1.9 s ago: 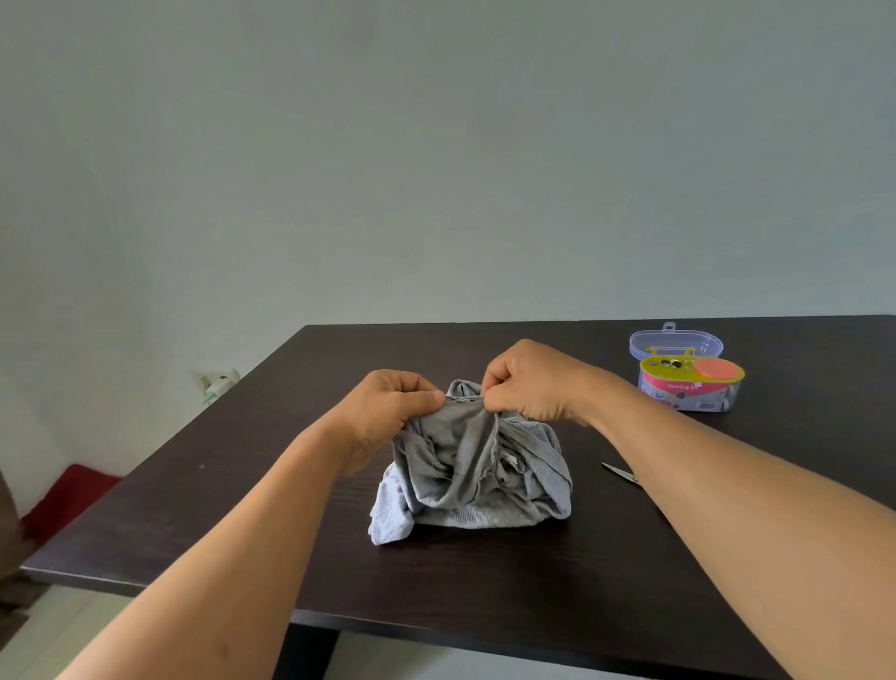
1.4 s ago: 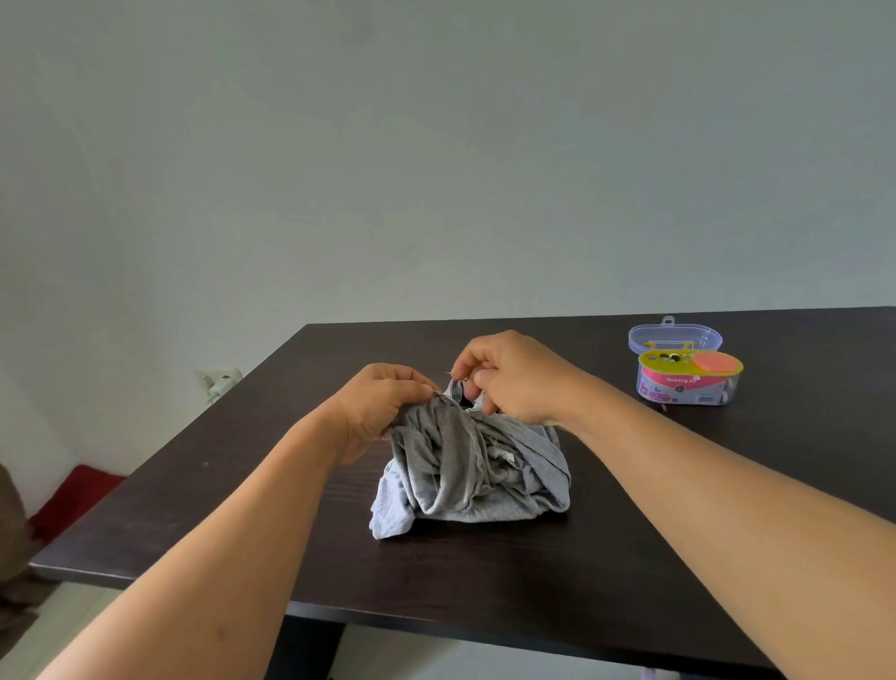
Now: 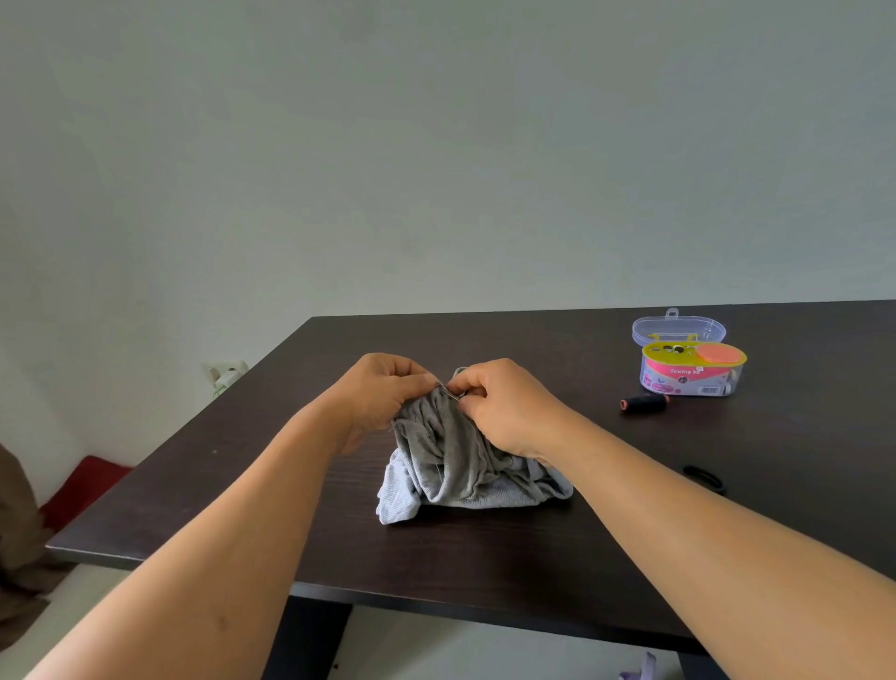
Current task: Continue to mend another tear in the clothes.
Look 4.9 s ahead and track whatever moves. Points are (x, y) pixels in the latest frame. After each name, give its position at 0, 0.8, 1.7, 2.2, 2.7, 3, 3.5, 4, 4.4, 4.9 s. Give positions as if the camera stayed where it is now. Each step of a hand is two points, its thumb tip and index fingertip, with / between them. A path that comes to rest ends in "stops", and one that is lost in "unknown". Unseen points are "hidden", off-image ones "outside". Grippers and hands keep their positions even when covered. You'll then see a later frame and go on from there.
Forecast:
left hand: (435, 382)/(438, 392) (444, 381)/(447, 385) (437, 381)/(443, 388) (444, 383)/(452, 390) (452, 380)/(456, 385) (453, 372)/(453, 384) (442, 380)/(445, 386) (441, 388)/(442, 393) (444, 394)/(446, 400) (436, 406)/(437, 411)
right hand: (453, 394)/(436, 398) (470, 383)/(447, 387) (484, 384)/(456, 387) (469, 386)/(452, 389) (472, 382)/(456, 363) (443, 366)/(427, 365) (484, 303)/(472, 301) (465, 390)/(473, 386) (457, 332)/(460, 342) (444, 376)/(451, 364)

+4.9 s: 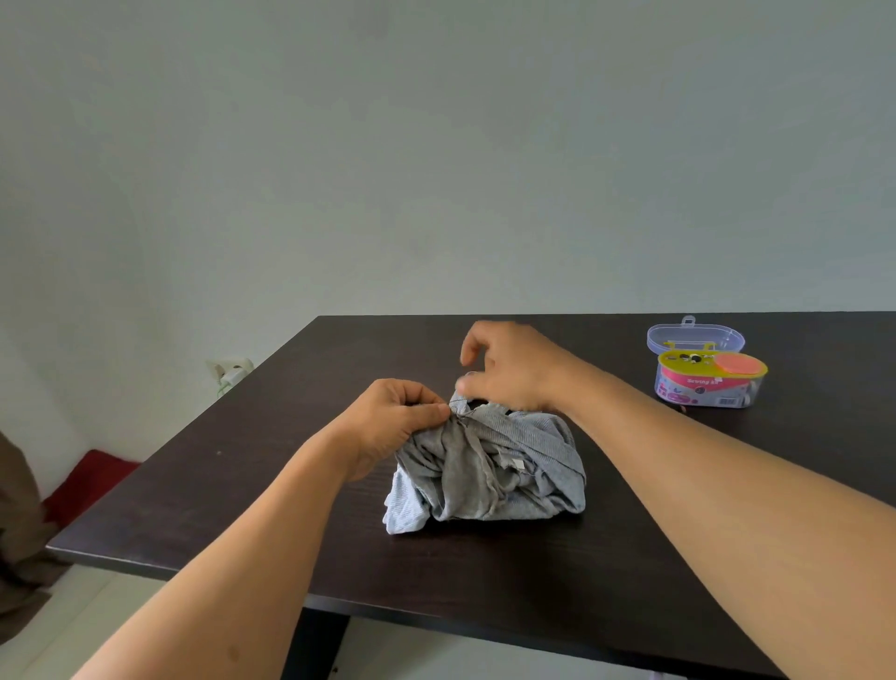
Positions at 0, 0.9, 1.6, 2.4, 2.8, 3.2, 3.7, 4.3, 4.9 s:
sewing needle with thread: hidden (463, 322) hidden hidden (464, 384) (453, 386) (440, 388) (439, 393) (437, 385)
left hand: (447, 413)/(448, 418) (452, 419)/(452, 426) (447, 389)/(449, 394) (452, 392)/(449, 406) (433, 406)/(444, 409) (428, 401)/(433, 398) (425, 399)/(430, 397) (429, 400)/(435, 399) (439, 399)/(440, 403)
right hand: (457, 382)/(463, 370) (469, 312)/(466, 322) (449, 407)/(458, 409) (497, 386)/(471, 385) (474, 368)/(472, 378) (469, 373)/(451, 377) (457, 376)/(442, 384) (455, 387)/(439, 393) (451, 393)/(438, 383)

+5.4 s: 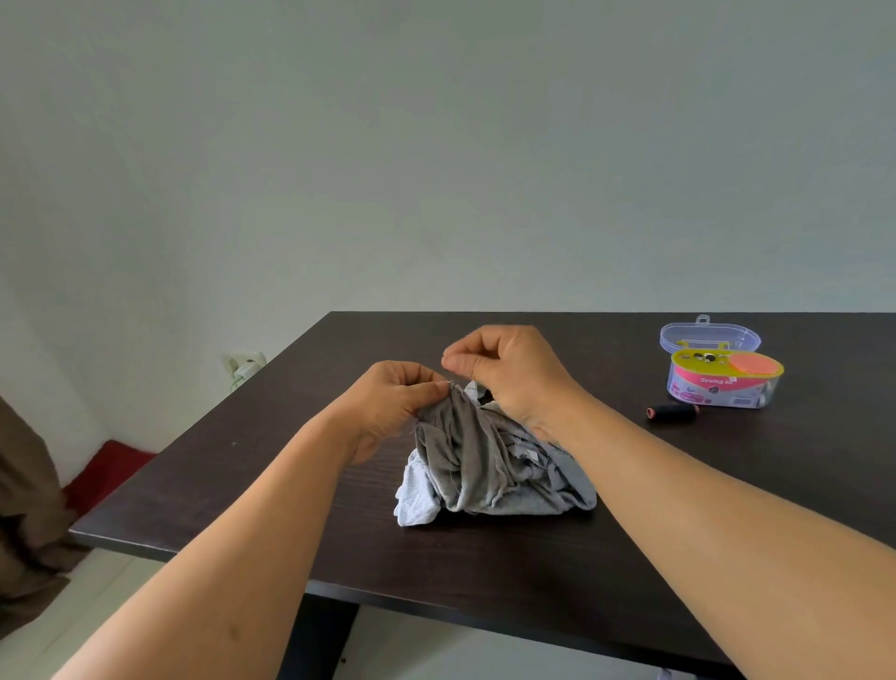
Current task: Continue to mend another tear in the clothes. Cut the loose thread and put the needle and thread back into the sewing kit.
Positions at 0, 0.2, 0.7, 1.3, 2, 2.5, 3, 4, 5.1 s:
gray garment: (491, 457) (496, 452) (496, 453) (496, 450) (496, 453) (496, 449) (497, 450) (533, 452) (562, 453)
black-handled scissors: hidden hidden (660, 470) (660, 470) (660, 470) (660, 470) (660, 470) (660, 470) (775, 503)
sewing needle with thread: (447, 372) (469, 346) (477, 378) (514, 269) (454, 384) (484, 301) hidden hidden hidden
left hand: (451, 386)/(452, 394) (446, 383)/(448, 390) (446, 382)/(449, 388) (440, 387)/(444, 393) (446, 386)/(449, 393) (446, 387)/(448, 394) (446, 392)/(448, 399) (511, 425)/(509, 434) (548, 400)/(545, 416)
right hand: (447, 362)/(445, 359) (457, 319)/(460, 315) (480, 400)/(482, 379) (511, 249)/(509, 252) (459, 376)/(454, 384) (491, 287)/(485, 298) (516, 321)/(507, 334) (567, 396)/(537, 402) (766, 495)/(734, 482)

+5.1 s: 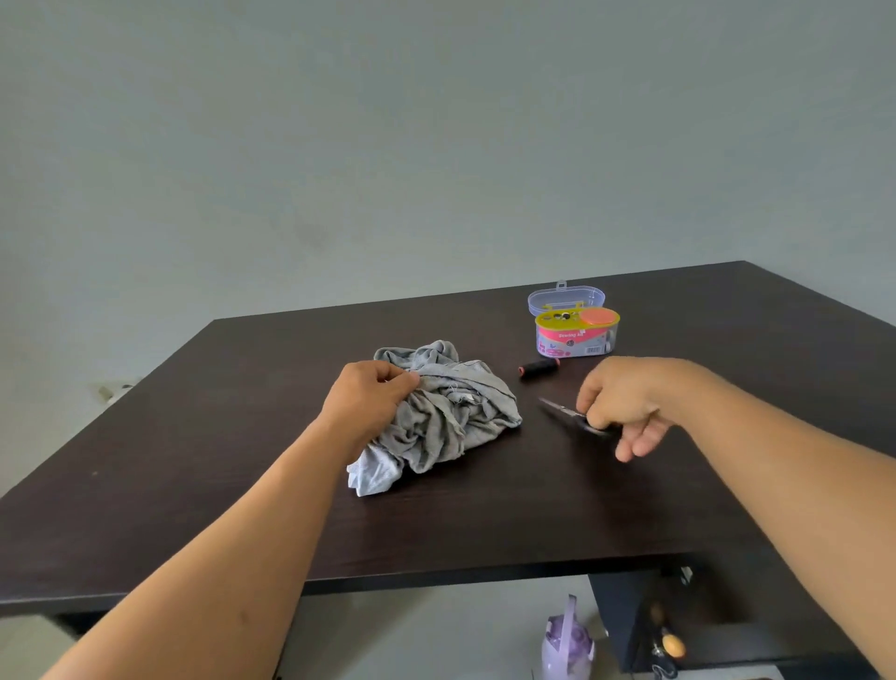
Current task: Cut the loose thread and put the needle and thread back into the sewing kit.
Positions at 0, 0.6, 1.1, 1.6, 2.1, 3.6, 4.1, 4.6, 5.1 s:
gray garment: (435, 416) (428, 416) (426, 411) (425, 412) (425, 412) (431, 403) (418, 401) (419, 399) (407, 398)
black-handled scissors: (588, 421) (480, 377) (434, 363) (415, 349) (421, 344) (636, 398) stops
left hand: (419, 371)/(419, 386) (398, 349)/(402, 368) (385, 343)/(395, 355) (383, 340)/(393, 353) (379, 343)/(387, 358) (471, 418)/(472, 394) (456, 418)/(461, 388) (459, 417)/(464, 390) (433, 418)/(443, 400)
right hand: (601, 421)/(582, 416) (484, 398)/(475, 375) (455, 377)/(439, 358) (435, 372)/(419, 353) (445, 369)/(431, 351) (568, 386)/(595, 389) (476, 361)/(484, 371) (471, 380)/(493, 389) (485, 357)/(491, 371)

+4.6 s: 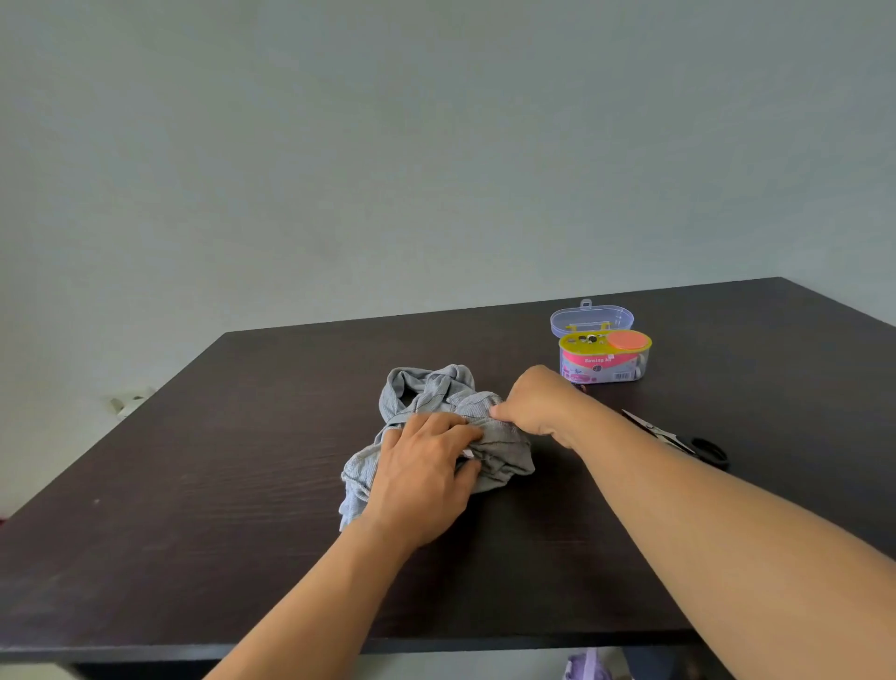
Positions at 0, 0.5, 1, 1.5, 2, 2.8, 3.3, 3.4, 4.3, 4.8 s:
black thread spool: (563, 396) (563, 396) (563, 396) (563, 396) (563, 396) (563, 396) (563, 396) (563, 396) (571, 392) (574, 339)
sewing needle with thread: hidden hidden (465, 375) (495, 351) (496, 350) (506, 347) hidden hidden hidden (591, 336)
left hand: (479, 453)/(484, 421) (451, 452)/(462, 431) (460, 367)/(453, 328) (464, 361)/(476, 358) (505, 372)/(505, 369) (494, 345)/(502, 349) (529, 368)/(529, 374) (526, 358)/(526, 365) (564, 395)/(558, 389) (560, 340)/(562, 336)
right hand: (491, 409)/(515, 419) (507, 386)/(513, 400) (465, 360)/(467, 367) (494, 334)/(495, 339) (496, 335)/(496, 342) (508, 344)/(513, 349) (594, 275)/(591, 276) (640, 262)/(629, 266) (855, 285)/(843, 260) (611, 337)/(593, 337)

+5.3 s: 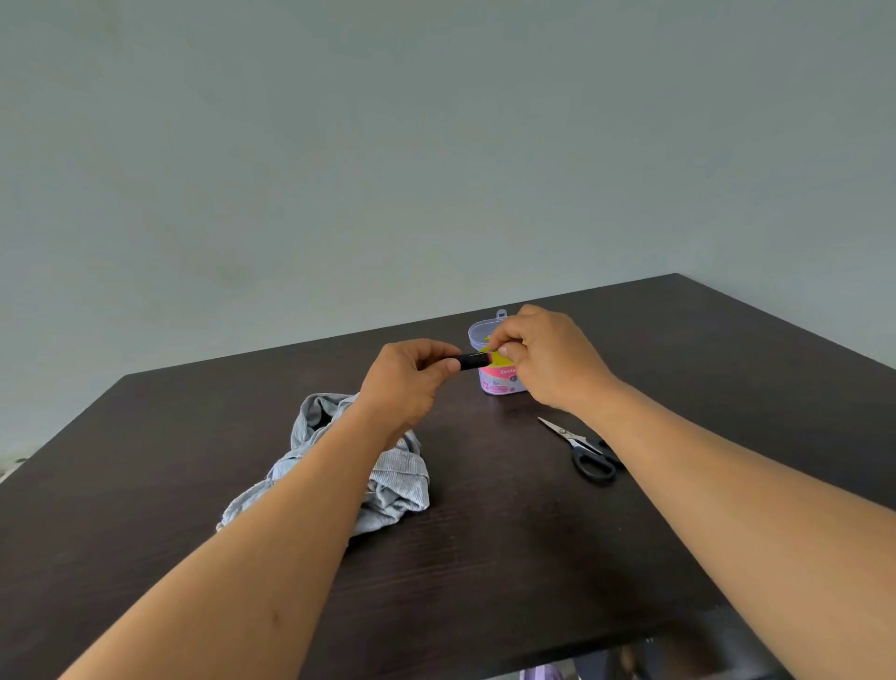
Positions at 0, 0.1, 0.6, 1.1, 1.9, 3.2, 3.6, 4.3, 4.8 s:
black thread spool: (469, 360) (469, 361) (473, 370) (469, 372) (453, 339) (460, 350) (456, 369) (444, 334) (443, 335)
sewing needle with thread: (483, 352) (482, 353) (474, 364) (470, 367) (456, 334) (462, 345) (459, 364) (447, 328) (446, 329)
left hand: (455, 360)/(463, 353) (454, 360)/(462, 352) (461, 367)/(467, 359) (461, 371)/(463, 362) (444, 349)/(441, 342) (446, 358)/(444, 347) (444, 376)/(442, 367) (434, 344)/(429, 337) (431, 344)/(429, 339)
right hand: (509, 342)/(489, 349) (507, 343)/(488, 349) (500, 355)/(481, 362) (492, 359)/(476, 365) (470, 371)/(463, 377) (463, 344)/(458, 349) (450, 331)/(449, 338) (451, 357)/(448, 363) (450, 359)/(451, 368)

